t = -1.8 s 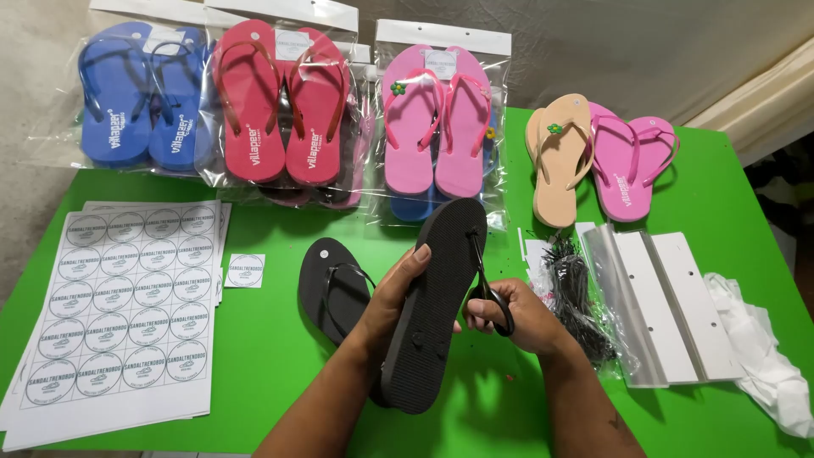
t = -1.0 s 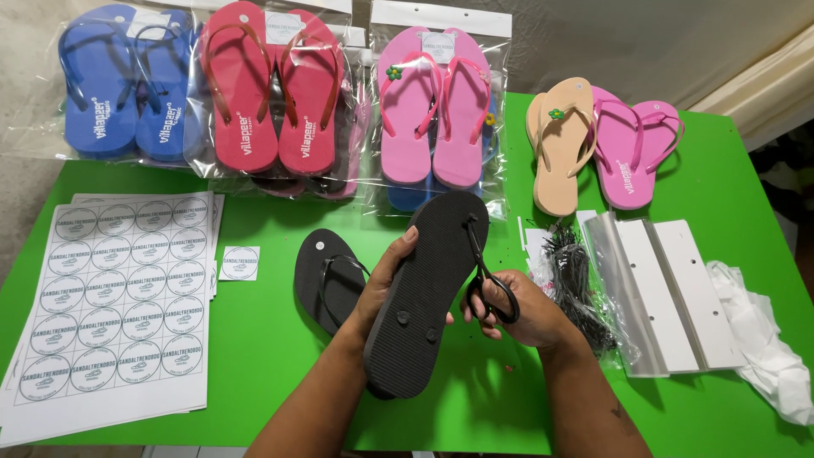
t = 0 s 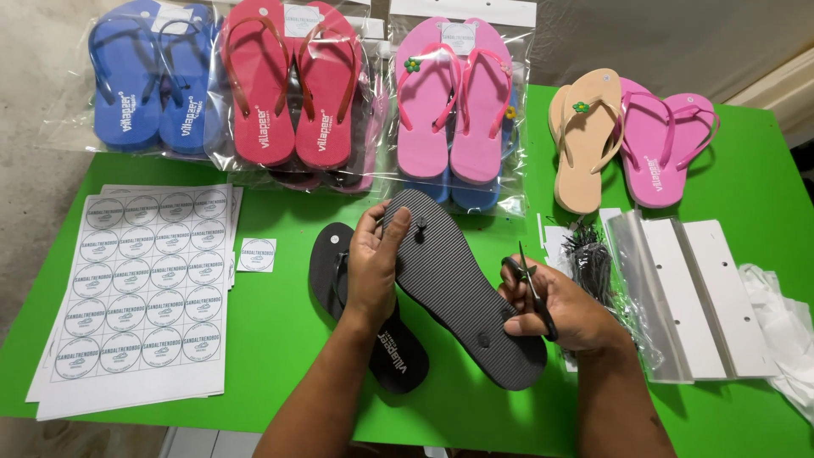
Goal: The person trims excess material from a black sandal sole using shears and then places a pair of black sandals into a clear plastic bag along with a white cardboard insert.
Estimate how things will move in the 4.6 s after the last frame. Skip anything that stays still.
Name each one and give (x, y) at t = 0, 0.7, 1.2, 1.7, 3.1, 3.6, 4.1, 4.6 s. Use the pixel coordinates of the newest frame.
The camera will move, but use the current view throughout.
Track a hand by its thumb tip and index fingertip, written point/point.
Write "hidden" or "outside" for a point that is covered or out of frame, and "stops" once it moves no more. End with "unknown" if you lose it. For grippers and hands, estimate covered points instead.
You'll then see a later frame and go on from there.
black flip-flop sandal: (460, 288) (523, 293) (512, 295) (489, 292) (483, 286) (493, 292) (450, 360) (440, 324)
black-handled scissors: (530, 288) (592, 245) (599, 251) (585, 248) (502, 280) (510, 278) (481, 265) (507, 244)
left hand: (400, 213)/(396, 207) (426, 232)/(433, 225) (429, 237)/(431, 221) (430, 235)/(422, 214) (462, 254)/(439, 215) (464, 250)/(445, 218) (467, 284)/(481, 274) (427, 224)/(438, 220)
right hand: (500, 329)/(505, 285) (580, 284)/(547, 255) (569, 304)/(553, 260) (560, 261)/(545, 234) (486, 305)/(530, 299) (504, 298)/(536, 303) (457, 308)/(463, 310) (507, 258)/(492, 268)

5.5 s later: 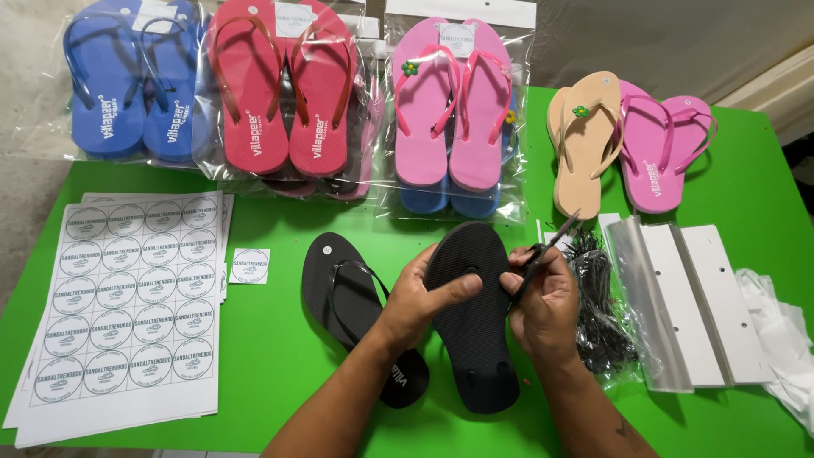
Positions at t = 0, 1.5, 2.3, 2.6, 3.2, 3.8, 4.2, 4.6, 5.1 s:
black flip-flop sandal: (473, 318) (445, 310) (453, 307) (431, 303) (439, 278) (456, 307) stops
black-handled scissors: (542, 254) (544, 334) (549, 339) (567, 305) (528, 317) (537, 333) (540, 337) (543, 339) (542, 330)
left hand: (487, 282)/(476, 248) (457, 315)/(468, 286) (463, 313)/(472, 286) (473, 312)/(432, 276) (447, 282)/(424, 256) (450, 303)/(457, 285) (454, 305)/(464, 290) (459, 308)/(471, 291) (447, 306)/(466, 290)
right hand: (505, 275)/(525, 266) (552, 362)/(570, 336) (553, 358)/(577, 350) (563, 327)/(577, 312) (528, 345)/(543, 341) (545, 357)/(563, 347) (546, 357)/(574, 343) (550, 359)/(577, 349) (553, 353)/(567, 336)

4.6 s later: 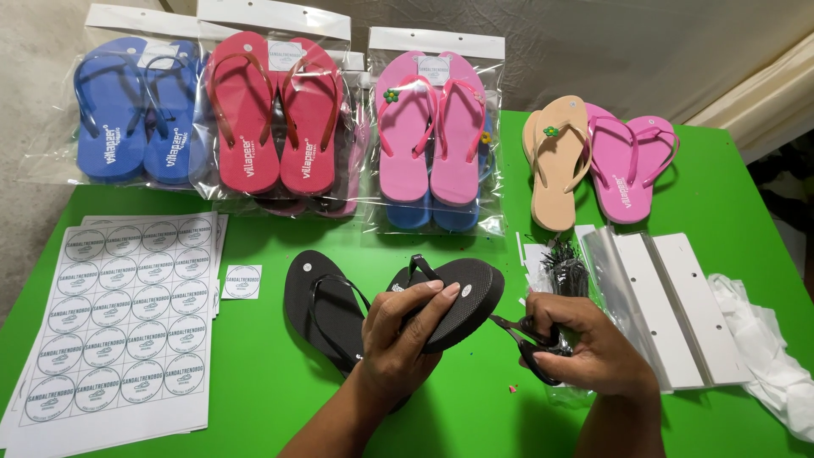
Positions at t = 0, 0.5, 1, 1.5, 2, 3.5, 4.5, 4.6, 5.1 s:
black flip-flop sandal: (445, 303) (443, 302) (445, 302) (443, 302) (454, 304) (450, 284) (467, 300) stops
black-handled scissors: (523, 337) (521, 329) (520, 333) (527, 330) (573, 267) (525, 276) (534, 275) (533, 273) (543, 270)
left hand: (441, 307)/(450, 290) (429, 307)/(446, 289) (435, 305)/(446, 289) (436, 305)/(447, 288) (427, 310)/(460, 292) (366, 244)/(403, 243) (403, 261)/(407, 256) (406, 263)/(408, 265) (411, 275)/(420, 262)
right hand: (530, 355)/(556, 345) (532, 349)/(545, 334) (525, 350)/(551, 341) (530, 344)/(555, 341) (535, 285)/(555, 265) (484, 285)/(513, 267) (501, 295)/(515, 274) (503, 297)/(512, 274) (507, 296)/(521, 272)

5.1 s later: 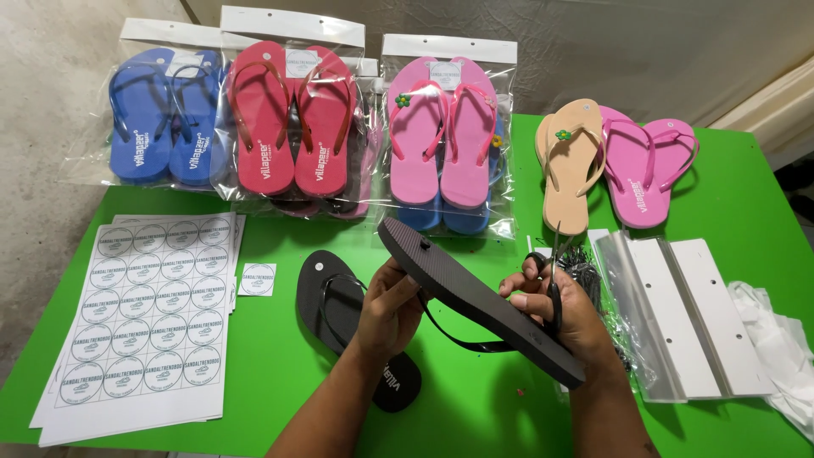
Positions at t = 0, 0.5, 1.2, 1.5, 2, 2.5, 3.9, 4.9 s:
black flip-flop sandal: (478, 302) (468, 305) (415, 326) (418, 325) (450, 341) (464, 334) (457, 344) (465, 330)
left hand: (418, 277)/(427, 265) (400, 268)/(416, 272) (397, 258)/(397, 290) (394, 257)/(392, 287) (434, 268)/(440, 279) (416, 246)/(447, 265) (466, 278)/(460, 276) (433, 253)/(443, 272)
right hand: (514, 300)/(529, 277) (504, 301)/(519, 281) (513, 274)/(547, 295) (527, 279)/(564, 287) (537, 274)/(539, 273) (474, 269)/(475, 264) (458, 277)/(460, 278) (547, 273)/(499, 266)

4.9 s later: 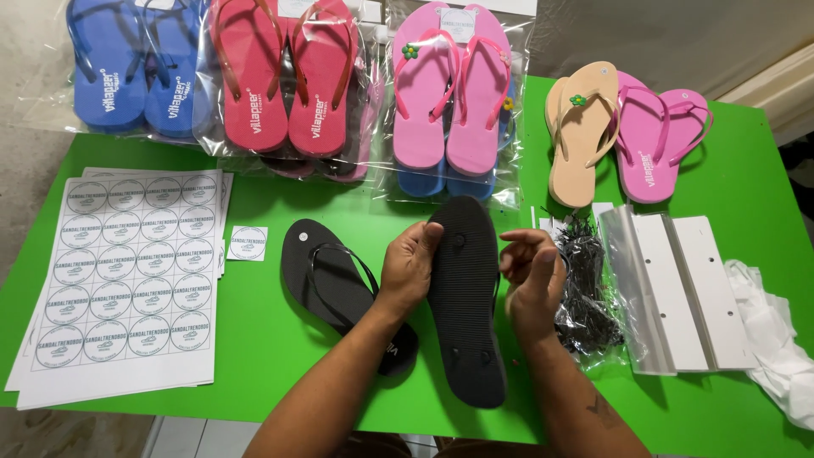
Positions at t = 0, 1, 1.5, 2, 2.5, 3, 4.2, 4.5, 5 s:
black flip-flop sandal: (466, 302) (459, 290) (467, 302) (454, 312) (460, 308) (468, 318) (463, 316) (454, 301) (487, 317)
left hand: (435, 221)/(445, 242) (459, 244)/(460, 243) (459, 240)/(460, 245) (451, 234)/(457, 235) (439, 244)/(443, 236) (481, 263)/(472, 245) (463, 239)/(454, 262) (401, 206)/(428, 243) (356, 233)/(304, 207)
right hand: (557, 247)/(504, 237) (505, 246)/(527, 242) (485, 246)/(474, 241) (525, 238)/(478, 241) (519, 232)/(506, 226) (480, 257)/(475, 233) (479, 250)/(479, 242) (503, 239)/(454, 254) (489, 264)/(476, 293)

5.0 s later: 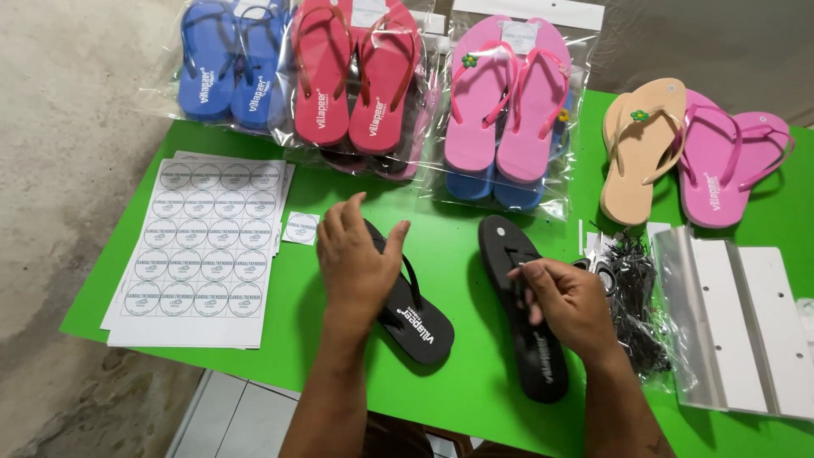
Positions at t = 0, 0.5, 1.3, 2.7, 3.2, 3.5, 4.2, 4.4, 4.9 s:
black flip-flop sandal: (523, 308) (536, 323) (536, 323) (536, 323) (536, 323) (536, 323) (536, 323) (536, 323) (517, 313)
black flip-flop sandal: (394, 293) (399, 293) (462, 316) (490, 332) (480, 325) (481, 329) (473, 327) (457, 317) (429, 286)
left hand: (404, 223)/(359, 195) (372, 225)/(378, 228) (484, 233)/(488, 220) (504, 260)/(498, 247) (535, 300)/(513, 243) (525, 283)/(518, 282) (519, 279)/(505, 257) (493, 273)/(472, 244) (459, 258)/(461, 199)
right hand: (529, 265)/(513, 293) (593, 241)/(550, 265) (515, 275)/(526, 237) (506, 287)/(508, 258) (515, 281)/(515, 254) (516, 279)/(518, 261) (510, 277)/(510, 253) (532, 279)/(541, 243) (498, 279)/(517, 249)

